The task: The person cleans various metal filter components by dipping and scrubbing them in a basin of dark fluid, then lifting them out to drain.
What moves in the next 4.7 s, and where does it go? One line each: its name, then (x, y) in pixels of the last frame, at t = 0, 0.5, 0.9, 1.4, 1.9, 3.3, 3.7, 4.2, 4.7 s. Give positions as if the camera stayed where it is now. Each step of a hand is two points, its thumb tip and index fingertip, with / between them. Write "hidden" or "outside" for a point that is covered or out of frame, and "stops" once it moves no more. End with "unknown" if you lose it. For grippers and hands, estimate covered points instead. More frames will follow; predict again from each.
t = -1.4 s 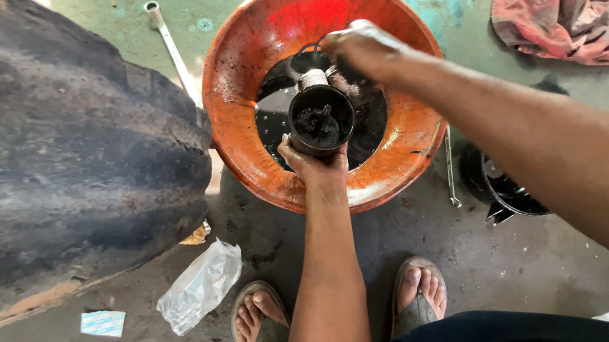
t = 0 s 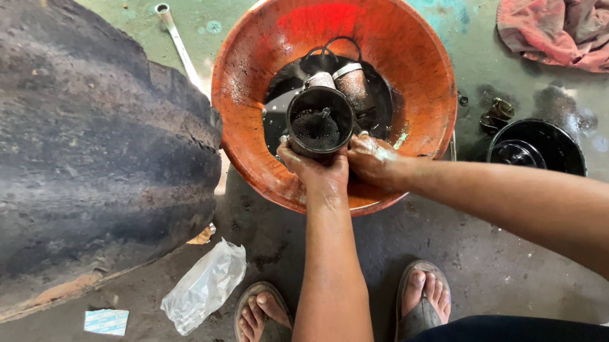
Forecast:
dark soaked cleaning rag: hidden (396, 76) (309, 85) (301, 98) (302, 101) (354, 147) (357, 156) (390, 119) (308, 84)
right hand: (335, 164)/(324, 152) (374, 83)/(374, 87) (294, 109)/(305, 90) (295, 108)/(313, 86) (304, 108)/(313, 82) (354, 143)/(339, 137) (360, 154)/(346, 143) (369, 114)/(365, 104) (289, 106)/(308, 86)

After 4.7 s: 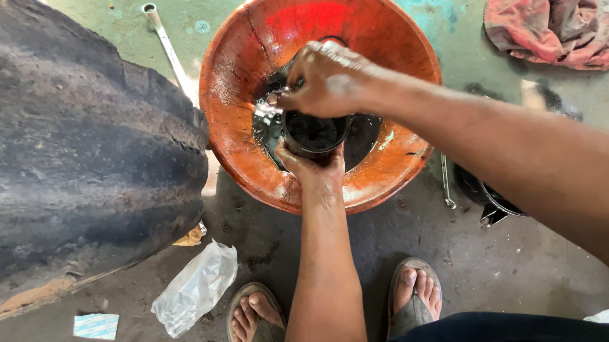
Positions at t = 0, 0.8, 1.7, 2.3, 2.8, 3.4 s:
dark soaked cleaning rag: (295, 84) hidden (355, 124) (345, 152) (344, 166) (379, 91)
right hand: (276, 106)/(296, 85) (311, 110)/(314, 104) (368, 123)/(352, 120) (347, 140)/(332, 133) (339, 159)/(328, 151) (356, 73)/(358, 91)

